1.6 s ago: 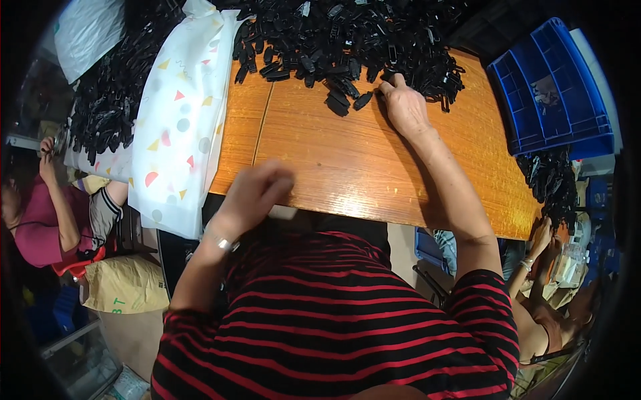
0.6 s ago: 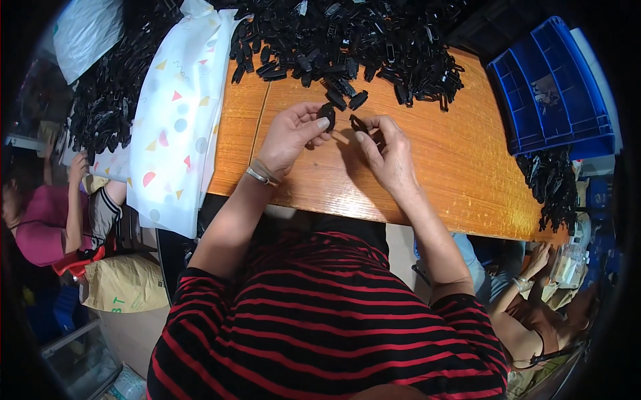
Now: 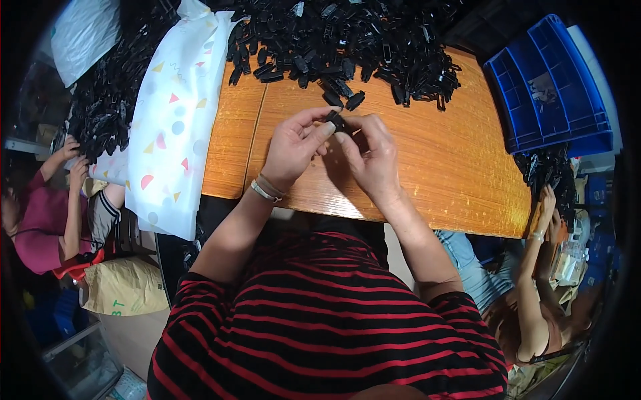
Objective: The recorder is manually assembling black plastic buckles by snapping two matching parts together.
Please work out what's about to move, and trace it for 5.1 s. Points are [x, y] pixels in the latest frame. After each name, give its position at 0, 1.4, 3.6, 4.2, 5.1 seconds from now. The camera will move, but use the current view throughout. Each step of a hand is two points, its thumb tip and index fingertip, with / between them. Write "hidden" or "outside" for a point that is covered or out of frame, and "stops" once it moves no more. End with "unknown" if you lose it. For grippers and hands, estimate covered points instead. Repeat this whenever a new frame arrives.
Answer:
black plastic buckle cover: [335, 121] [320, 117] [317, 129] [319, 144] hidden
black plastic buckle frame: [343, 126] [321, 116] [318, 130] [319, 144] hidden
black plastic buckle frame: hidden [383, 110] [356, 124] [345, 135] hidden
black plastic buckle cover: hidden [330, 89] [346, 123] [340, 131] hidden
left hand: [330, 127]/[335, 114] [331, 122]/[327, 116] [343, 129]/[345, 117] [342, 139]/[346, 120] [199, 233]/[196, 236]
right hand: [341, 135]/[346, 123] [390, 124]/[393, 120] [356, 137]/[364, 123] [345, 147]/[353, 131] [369, 136]/[376, 133]

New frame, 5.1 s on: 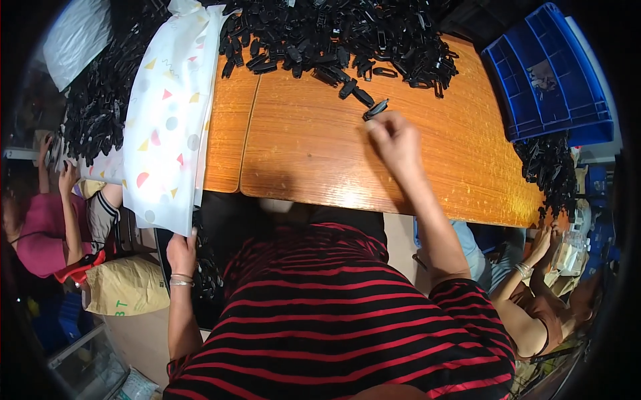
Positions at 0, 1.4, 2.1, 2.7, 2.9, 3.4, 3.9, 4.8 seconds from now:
black plastic buckle cover: [348, 89] [333, 105] [345, 115] [345, 118] [346, 117] [354, 153] hidden hidden
black plastic buckle frame: [376, 109] hidden [358, 117] [354, 123] [353, 122] [358, 153] hidden hidden
black plastic buckle frame: hidden [369, 150] [369, 150] [369, 150] [369, 150] [369, 150] [379, 121] [384, 119]
left hand: [197, 230]/[194, 232] [327, 106]/[325, 99] [341, 119]/[344, 107] [341, 124]/[345, 110] [346, 127]/[350, 108] [352, 131]/[357, 143] [364, 94]/[343, 98] [360, 108]/[362, 100]
right hand: [365, 125]/[372, 122] [360, 133]/[372, 126] [360, 126]/[366, 114] [353, 131]/[359, 120] [352, 133]/[358, 120] [333, 155]/[349, 128] [382, 128]/[388, 118] [382, 127]/[387, 119]

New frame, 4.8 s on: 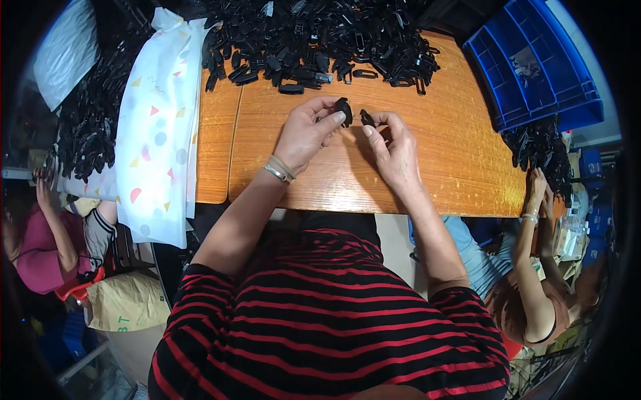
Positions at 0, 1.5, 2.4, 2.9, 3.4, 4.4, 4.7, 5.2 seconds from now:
black plastic buckle cover: [344, 111] [309, 149] hidden hidden hidden hidden hidden hidden
black plastic buckle frame: [368, 120] [314, 152] hidden hidden hidden hidden hidden hidden
black plastic buckle cover: [290, 89] [290, 89] [290, 89] [292, 93] [293, 118] [286, 115] [289, 123] [297, 119]
black plastic buckle frame: hidden hidden hidden hidden [316, 117] [320, 133] [321, 137] [311, 122]
left hand: [342, 111]/[344, 103] [298, 131]/[315, 144] [214, 270]/[208, 268] [288, 100]/[288, 87] [284, 107]/[294, 101] [290, 121]/[286, 112] [288, 123]/[289, 115] [295, 129]/[296, 111]
right hand: [366, 129]/[370, 120] [297, 161]/[309, 134] [353, 100]/[348, 90] [331, 118]/[333, 110] [335, 110]/[326, 103] [318, 137]/[313, 127] [326, 144]/[330, 132] [309, 130]/[312, 118]

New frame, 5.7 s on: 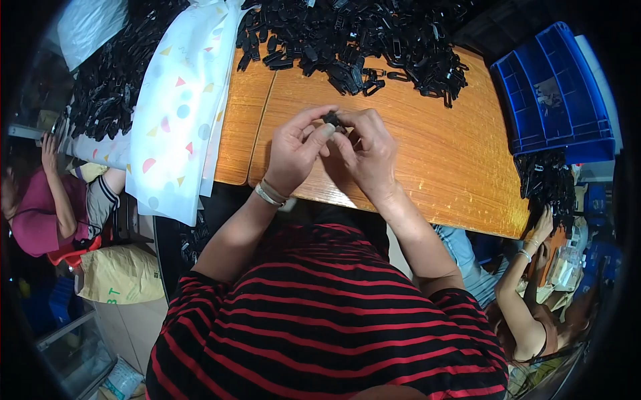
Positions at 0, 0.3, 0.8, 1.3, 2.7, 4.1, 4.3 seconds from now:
black plastic buckle cover: [330, 119] [319, 148] hidden hidden hidden hidden hidden
black plastic buckle frame: [339, 125] [323, 152] hidden hidden hidden hidden hidden
black plastic buckle frame: [361, 129] [361, 129] [376, 131] [374, 141] [353, 115] [338, 141] [335, 135]
black plastic buckle cover: hidden hidden hidden hidden [340, 114] [337, 139] [334, 134]
left hand: [328, 127]/[335, 110] [313, 129]/[325, 134] [195, 230]/[189, 232] [325, 104]/[330, 91] [340, 125]/[345, 112] [336, 119]/[345, 139] [337, 104]/[338, 107]
right hand: [334, 132]/[343, 116] [298, 156]/[316, 126] [367, 142]/[373, 125] [365, 145]/[371, 130] [350, 121]/[357, 110] [327, 150]/[341, 125] [371, 106]/[375, 93]

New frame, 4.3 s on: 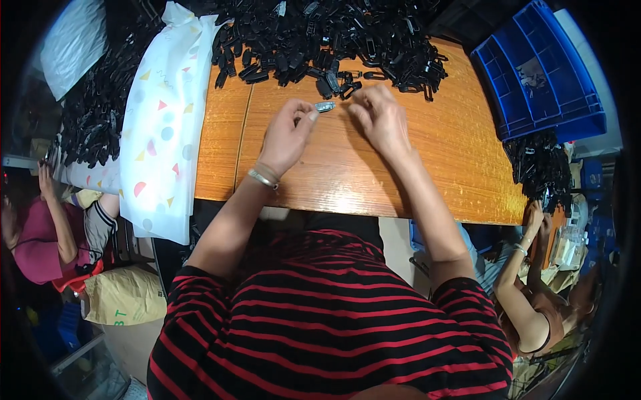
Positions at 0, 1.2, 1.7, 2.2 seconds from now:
black plastic buckle frame: [314, 143] [295, 114] [292, 117] [291, 132]
black plastic buckle cover: [314, 142] [296, 115] [293, 117] [293, 132]
shiny black plastic buckle cover: [324, 106] [312, 103] [316, 102] [311, 117]
black plastic buckle frame: [351, 90] [329, 105] [327, 107] [319, 122]
left hand: [315, 111]/[317, 114] [320, 110]/[320, 98] [315, 111]/[318, 96] [313, 122]/[319, 107]
right hand: [350, 109]/[354, 95] [329, 118]/[329, 105] [329, 116]/[331, 101] [318, 130]/[327, 107]

